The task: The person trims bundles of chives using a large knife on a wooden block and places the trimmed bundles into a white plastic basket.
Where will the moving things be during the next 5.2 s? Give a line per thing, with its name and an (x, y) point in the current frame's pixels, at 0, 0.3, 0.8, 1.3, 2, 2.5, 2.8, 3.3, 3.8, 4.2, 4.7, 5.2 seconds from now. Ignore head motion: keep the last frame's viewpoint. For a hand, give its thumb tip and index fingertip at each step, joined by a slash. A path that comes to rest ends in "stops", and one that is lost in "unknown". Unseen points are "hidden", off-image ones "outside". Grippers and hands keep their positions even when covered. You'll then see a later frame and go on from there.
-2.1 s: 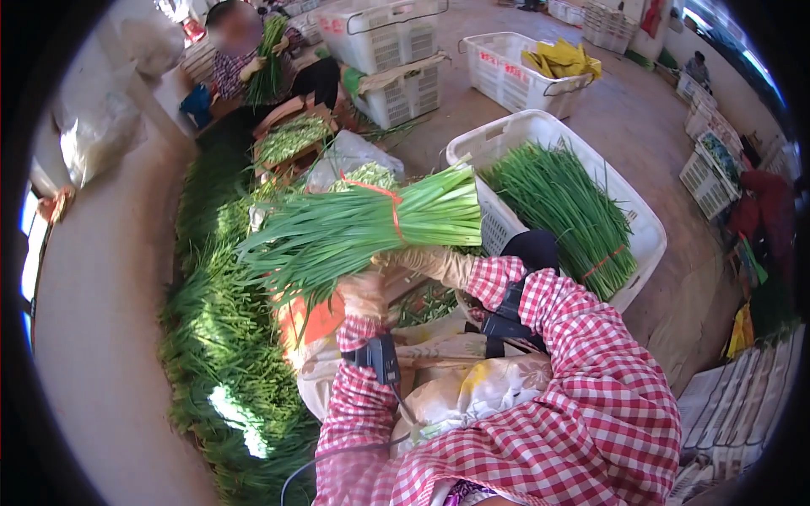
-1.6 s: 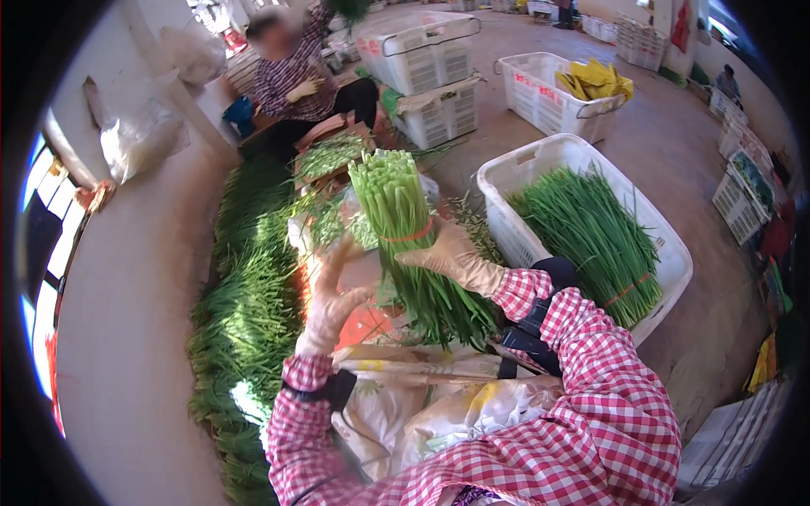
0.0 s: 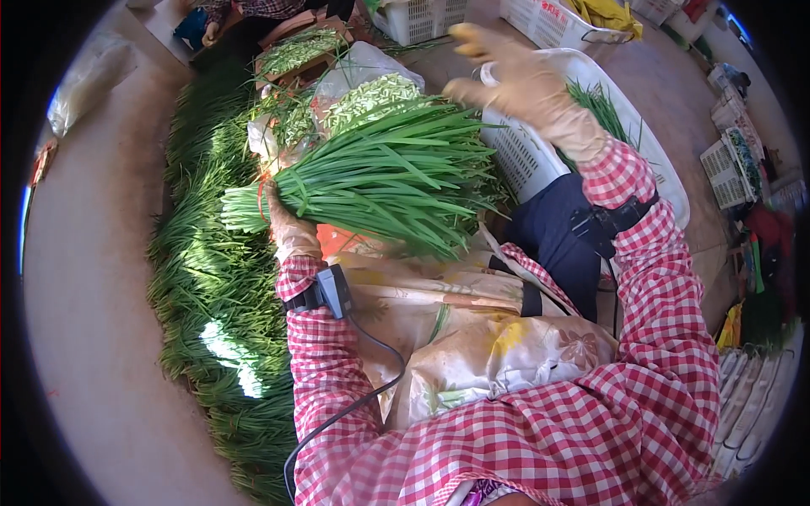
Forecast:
chive bundle with red tie: (361, 181) (394, 184) (353, 193) (251, 152) (641, 19) (633, 167) (635, 178) (632, 174) (624, 168) (626, 155) (613, 138) (628, 149)
left hand: (265, 185)/(284, 173) (297, 165)/(317, 149) (260, 198)/(274, 190) (155, 131)/(190, 96) outside (647, 210)/(659, 193) (629, 196)/(643, 173) (640, 194)/(640, 162) (619, 179)/(630, 146) (627, 170)/(632, 145) (582, 138)/(589, 125) (437, 53)/(434, 43)
right hand: (454, 91)/(463, 34) (445, 133)/(434, 83) (684, 139)/(694, 135) (660, 201)/(659, 205) (634, 190)/(639, 209) (613, 211)/(618, 215) (629, 199)/(633, 216) (649, 221)/(664, 194) (649, 225)/(658, 211) (656, 222)/(659, 211) (614, 146)/(626, 131) (632, 151)/(641, 138)

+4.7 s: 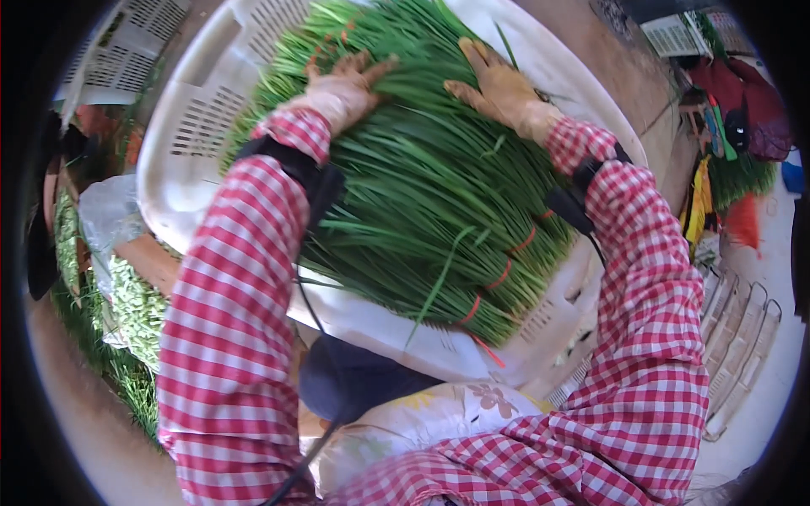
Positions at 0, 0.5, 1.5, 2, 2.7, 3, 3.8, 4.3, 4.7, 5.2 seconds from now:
chive bundle with long-tailed red tie: hidden hidden hidden hidden hidden hidden (228, 470) (228, 470) (228, 470) (228, 453)
left hand: (388, 98)/(397, 61) (110, 320)/(92, 279) (398, 470)/(400, 467) (391, 447)/(392, 443) outside outside (287, 404)/(283, 398) (234, 453)/(238, 466) (231, 466)/(239, 468) (228, 443)/(227, 445)
right hand: (453, 88)/(474, 41) (492, 88)/(509, 48) (417, 38)/(418, 14) (114, 335)/(100, 297) (292, 410)/(264, 391) (285, 413)/(260, 395) (324, 381)/(321, 362) (295, 385)/(287, 363) (304, 349)/(299, 332) (294, 347)/(289, 331)

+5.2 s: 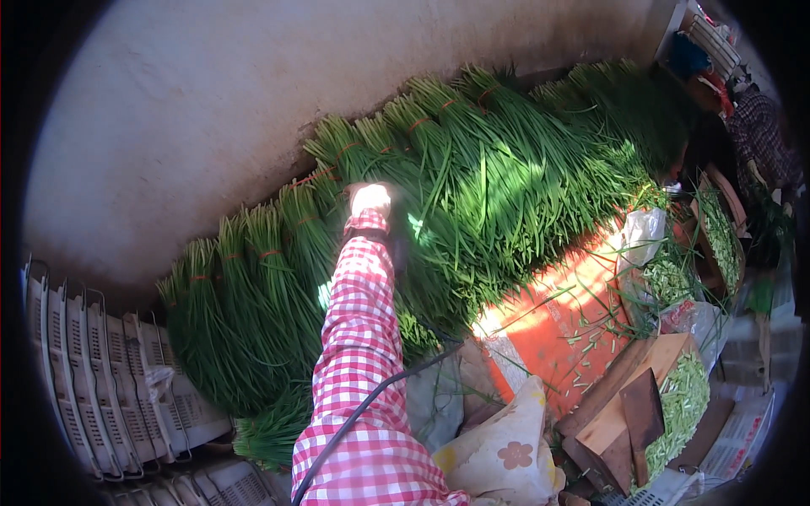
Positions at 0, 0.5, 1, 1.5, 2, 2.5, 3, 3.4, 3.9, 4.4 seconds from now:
chive bundle with long-tailed red tie: (395, 228) (345, 317) outside hidden outside outside outside outside outside (628, 460)
cleaver with wooden handle: (642, 415) (642, 415) (642, 415) (642, 415) (642, 415) (636, 399) (664, 396) (617, 441) (647, 439) (645, 443)
left hand: (381, 209)/(372, 197) (337, 266)/(343, 233) outside/(467, 505) outside outside outside/(580, 505) outside/(565, 491) outside/(562, 483) outside/(578, 468) (666, 442)/(679, 412)
right hand: (555, 491)/(558, 480) (577, 486)/(585, 471) outside/(555, 498) outside outside (630, 433)/(651, 423) (648, 440)/(666, 423) (612, 482)/(616, 473) (634, 467)/(637, 466) (629, 472)/(630, 473)

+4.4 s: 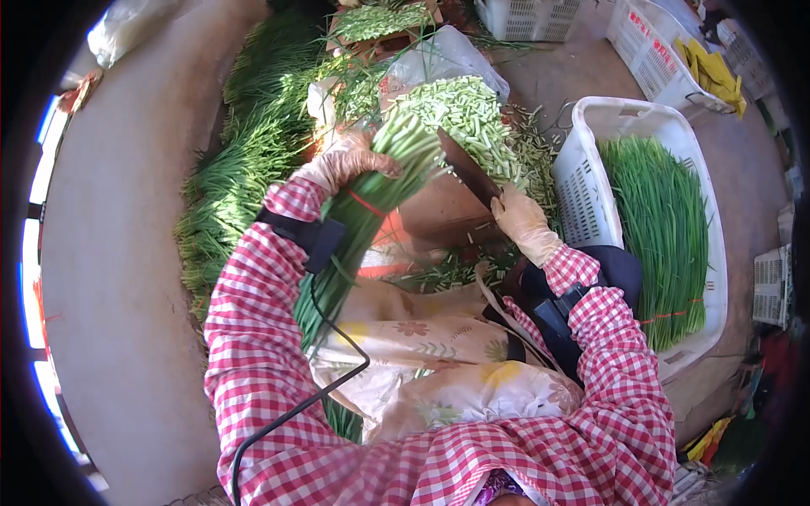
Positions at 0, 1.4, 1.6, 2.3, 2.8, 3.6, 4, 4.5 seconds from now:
chive bundle with long-tailed red tie: (354, 228) (361, 250) (358, 249) (363, 250) (359, 249) (372, 233) (380, 252) (322, 291)
cleaver with wooden handle: (471, 171) (462, 196) (461, 198) (464, 186) (460, 199) (427, 165) (425, 163) (413, 138)
left hand: (396, 169)/(399, 139) (446, 210)/(421, 200) (448, 212)/(424, 200) (440, 213)/(417, 197) (444, 211)/(419, 199) (452, 213)/(430, 203) (407, 232)/(389, 198) (337, 300)/(280, 228)
right hand: (496, 199)/(507, 196) (511, 230)/(521, 230) (505, 233)/(518, 233) (512, 224)/(521, 220) (506, 231)/(517, 232) (475, 204)/(489, 200) (457, 182)/(464, 178) (416, 204)/(398, 245)

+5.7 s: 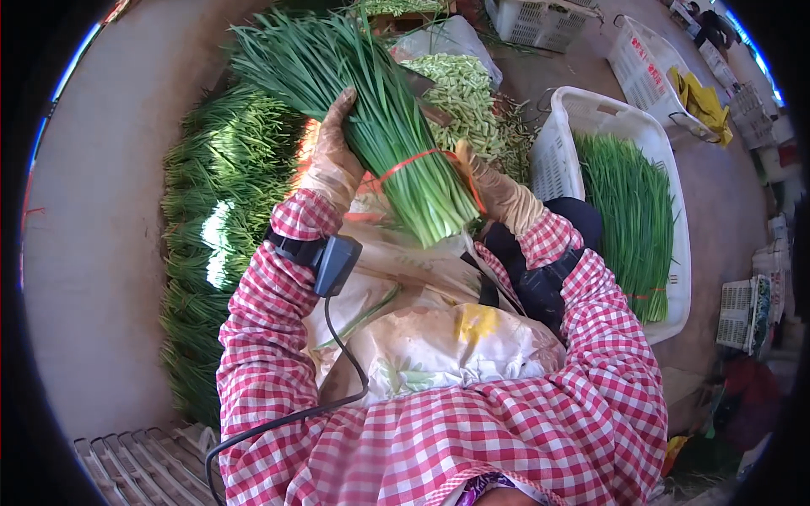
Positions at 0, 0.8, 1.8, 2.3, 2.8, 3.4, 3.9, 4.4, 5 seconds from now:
chive bundle with long-tailed red tie: (367, 120) (367, 100) (312, 254) (286, 197) (367, 239) (354, 243) (354, 248) (348, 256) (332, 268)
left hand: (350, 91)/(364, 90) (331, 143)/(339, 139) (284, 266)/(291, 260) (271, 246)/(263, 229) (333, 301)/(337, 249) (334, 304)/(332, 242) (329, 292)/(327, 247) (342, 293)/(352, 259) (357, 288)/(366, 254)
right hand: (464, 148)/(410, 162) (459, 87)/(423, 85) (380, 273)/(372, 216) (371, 206)/(349, 186) (474, 150)/(474, 139) (445, 194)/(440, 167) (445, 297)/(453, 272) (445, 234)/(455, 223) (398, 263)/(374, 210)

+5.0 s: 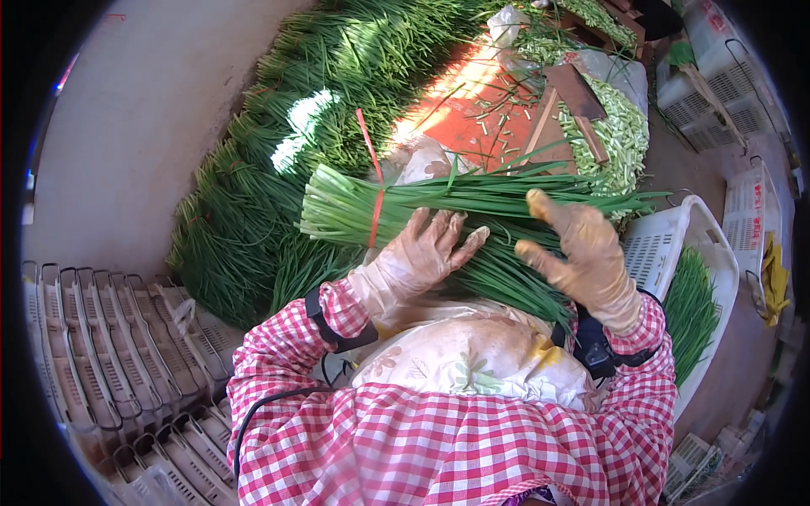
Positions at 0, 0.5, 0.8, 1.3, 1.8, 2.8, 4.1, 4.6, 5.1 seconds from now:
chive bundle with long-tailed red tie: (443, 221) (457, 216) (449, 213) (577, 131) (580, 171) (584, 202) (613, 203) (552, 151) (543, 198)
left hand: (454, 254)/(485, 229) (438, 327)/(456, 311) (386, 254)/(391, 225) (546, 134)/(541, 46) (617, 157)/(608, 130) (607, 214)/(591, 170) (620, 224)/(626, 164) (514, 121)/(542, 113) (509, 156)/(549, 148)
right hand: (520, 260)/(532, 201) (493, 269)/(506, 207) (504, 262)/(502, 208) (602, 253)/(582, 181) (607, 245)/(581, 208) (622, 142)/(638, 130) (612, 283)/(602, 208) (555, 236)/(607, 197) (692, 191)/(701, 156)

